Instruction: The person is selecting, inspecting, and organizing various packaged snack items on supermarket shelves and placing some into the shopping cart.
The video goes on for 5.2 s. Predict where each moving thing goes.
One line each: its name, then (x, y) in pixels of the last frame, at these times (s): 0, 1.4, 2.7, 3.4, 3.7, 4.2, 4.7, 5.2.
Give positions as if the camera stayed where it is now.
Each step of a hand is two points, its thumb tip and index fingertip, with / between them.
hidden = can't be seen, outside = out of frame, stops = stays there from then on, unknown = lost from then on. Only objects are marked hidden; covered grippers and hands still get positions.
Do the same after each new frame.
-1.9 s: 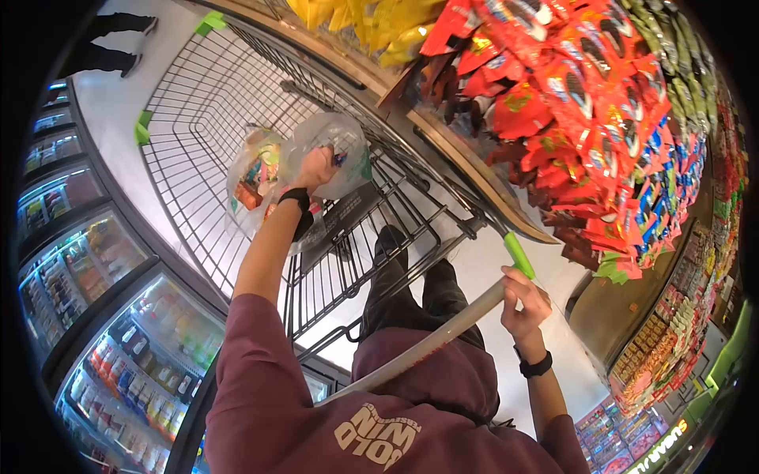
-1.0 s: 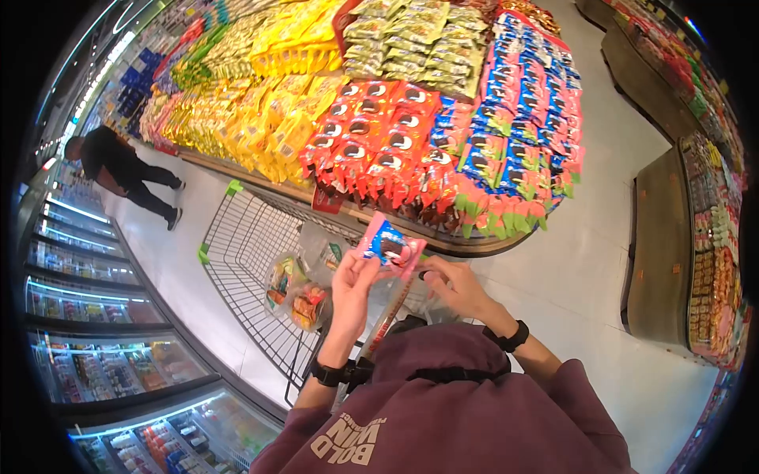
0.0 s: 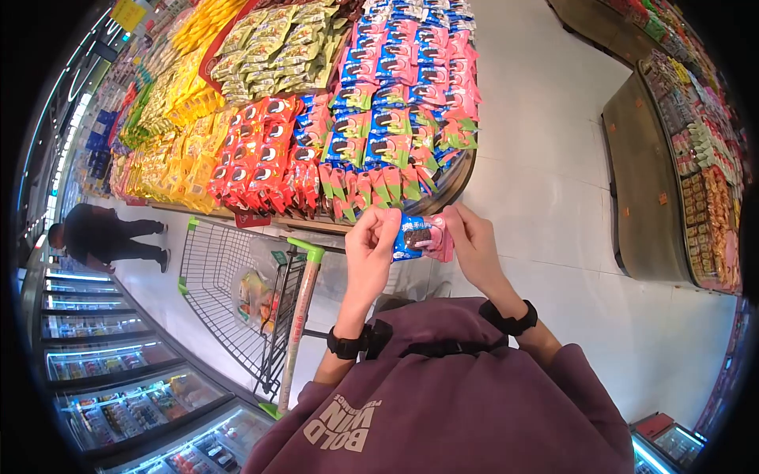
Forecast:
pink and blue cookie packet: (419, 237) (329, 145) (319, 174) (323, 165) (331, 160) (322, 157) (322, 164) (326, 170)
left hand: (393, 211)/(396, 227) (332, 155)/(323, 138) (330, 183)/(307, 148) (329, 174)/(316, 160) (337, 171)/(322, 152) (327, 168)/(314, 154) (326, 178)/(315, 157) (329, 184)/(322, 169)
right hand: (448, 208)/(448, 227) (340, 152)/(341, 132) (350, 182)/(327, 159) (332, 176)/(337, 140) (339, 165)/(345, 132) (334, 161)/(335, 131) (335, 173)/(329, 151) (341, 155)/(339, 136)

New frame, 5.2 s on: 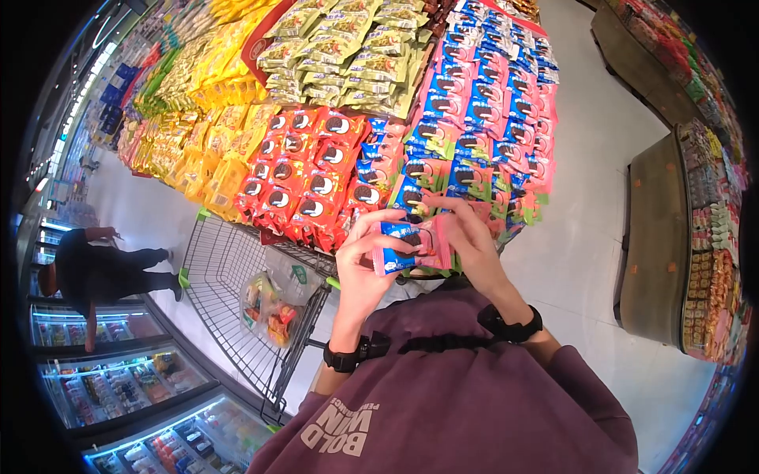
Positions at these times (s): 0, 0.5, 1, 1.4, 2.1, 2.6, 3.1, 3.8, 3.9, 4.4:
pink and blue cookie packet: (410, 244) (446, 224) (484, 202) (515, 176) (524, 143) (518, 142) (516, 139) (519, 133) stops
left hand: (410, 260)/(410, 247) (418, 219)/(419, 209) (474, 188)/(472, 196) (504, 161)/(501, 162) (513, 138)/(511, 125) (510, 128)/(514, 121) (508, 127)/(514, 120) (518, 150)/(526, 126) (520, 152)/(525, 129) (535, 166)/(529, 142)
right hand: (432, 232)/(429, 202) (459, 225)/(469, 197) (518, 191)/(516, 196) (549, 164)/(546, 168) (549, 138)/(549, 144) (545, 137)/(542, 137) (542, 133)/(543, 136) (539, 147)/(538, 132) (539, 143)/(539, 129) (537, 146)/(534, 134)

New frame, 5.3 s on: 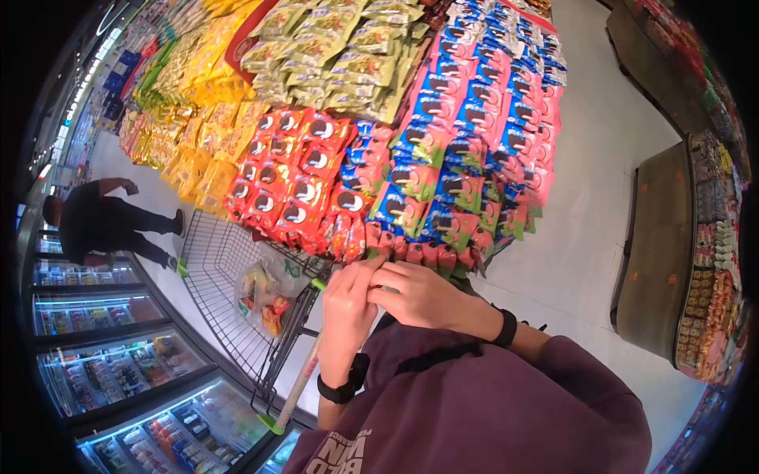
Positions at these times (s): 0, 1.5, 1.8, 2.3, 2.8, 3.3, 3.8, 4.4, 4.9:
long gold snack bar: hidden hidden hidden hidden hidden hidden (284, 282) (261, 336) (272, 345)
wire shopping cart with green corners: (249, 296) (258, 357) (240, 352) (250, 320) (250, 320) (250, 320) (250, 320) (250, 320) (223, 343)
clear plastic bag with green logo: (285, 270) (285, 270) (285, 270) (306, 291) (325, 281) (326, 284) (315, 283) (319, 285) (247, 257)
left hand: (369, 290)/(381, 259) (266, 374)/(264, 370) (272, 351)/(272, 346) (291, 315)/(292, 315) (295, 326)/(295, 327) (294, 326)/(294, 327) (296, 329)/(292, 329) (294, 336)/(283, 324) (341, 399)/(334, 376)
right hand: (386, 304)/(371, 297) (349, 380)/(344, 368) (348, 385)/(346, 374) (277, 299)/(280, 297) (308, 291)/(313, 283) (300, 294)/(305, 287) (283, 290)/(285, 285) (259, 346)/(258, 334) (267, 339)/(260, 316)

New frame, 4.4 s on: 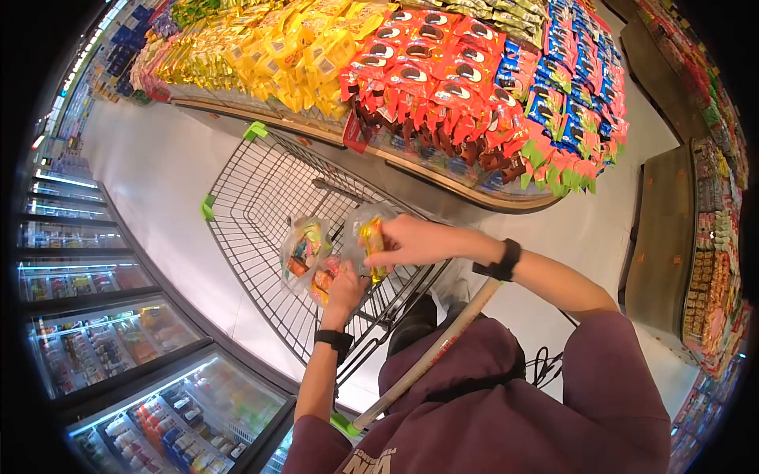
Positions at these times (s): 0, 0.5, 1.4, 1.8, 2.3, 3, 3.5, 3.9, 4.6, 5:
long gold snack bar: (374, 246) (450, 225) (481, 181) (468, 113) (327, 100) (237, 91) (207, 89) (202, 94) (197, 61) (190, 50)
wire shopping cart with green corners: (311, 246) (316, 254) (292, 207) (260, 190) (208, 178) (178, 162) (173, 141) (169, 133) (154, 107) (141, 92)
clear plastic bag with green logo: (368, 235) (231, 179) stops
left hand: (363, 278)/(348, 264) (478, 328)/(478, 293) (378, 277)/(386, 250) (333, 248)/(335, 231) (289, 229)/(283, 197) (234, 186)/(236, 164) (214, 169)/(216, 146) (202, 156)/(204, 138) (187, 114)/(189, 111) (182, 51)/(193, 51)
right hand: (372, 259)/(365, 246) (456, 209)/(430, 184) (479, 203)/(483, 171) (474, 117)/(464, 97) (325, 104)/(348, 86) (234, 100)/(248, 84) (208, 94)/(211, 85) (204, 99)/(211, 87) (195, 66)/(205, 55) (192, 46)/(202, 39)

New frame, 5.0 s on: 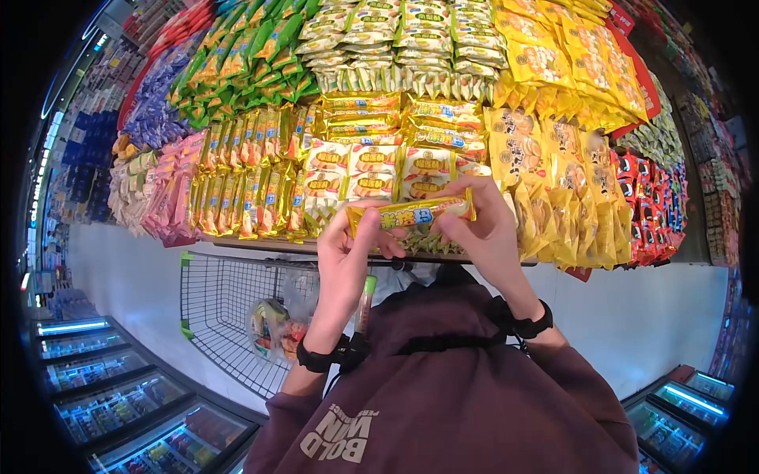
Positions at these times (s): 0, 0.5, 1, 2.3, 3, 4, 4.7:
long gold snack bar: (410, 214) (424, 206) (429, 215) (424, 220) (434, 211) (447, 135) (443, 106)
left hand: (368, 212)/(384, 205) (365, 212)/(362, 199) (367, 223)/(361, 221) (423, 228)/(406, 204) (403, 218)/(392, 195) (427, 142)/(418, 122) (423, 106)/(419, 92)
right hand: (441, 214)/(451, 193) (484, 204)/(484, 202) (494, 213)/(497, 212) (462, 211)/(444, 223) (468, 224)/(475, 208) (484, 146)/(484, 127) (462, 110)/(467, 96)

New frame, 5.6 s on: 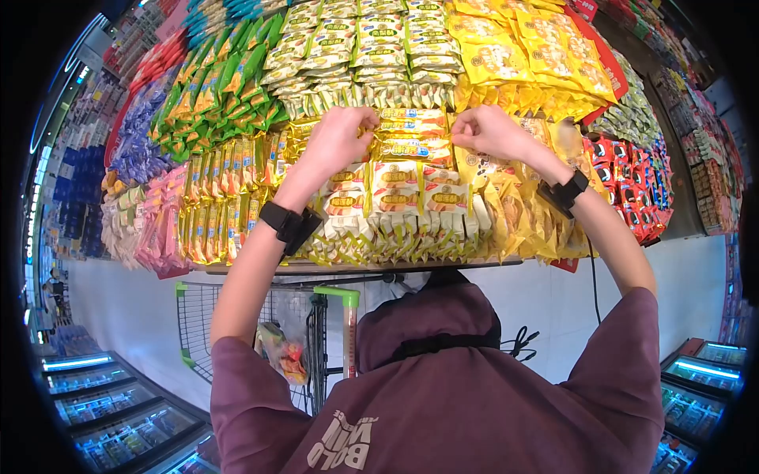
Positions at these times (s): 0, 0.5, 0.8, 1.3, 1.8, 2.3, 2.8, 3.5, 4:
long gold snack bar: (412, 133) (413, 135) (415, 149) (415, 151) (414, 152) (413, 149) stops
left hand: (367, 133)/(374, 123) (369, 135)/(374, 125) (384, 143)/(379, 134) (380, 149)/(378, 139) (374, 145)/(373, 135) (372, 143)/(366, 140) (399, 158)/(394, 147) (387, 248)/(381, 242) (370, 358)/(354, 360)
right hand: (456, 140)/(460, 137) (455, 138)/(461, 138) (458, 148)/(471, 151) (463, 153)/(466, 164) (458, 155)/(462, 162) (457, 147)/(462, 157) (437, 162)/(440, 145) (464, 227)/(455, 210) (387, 338)/(355, 336)

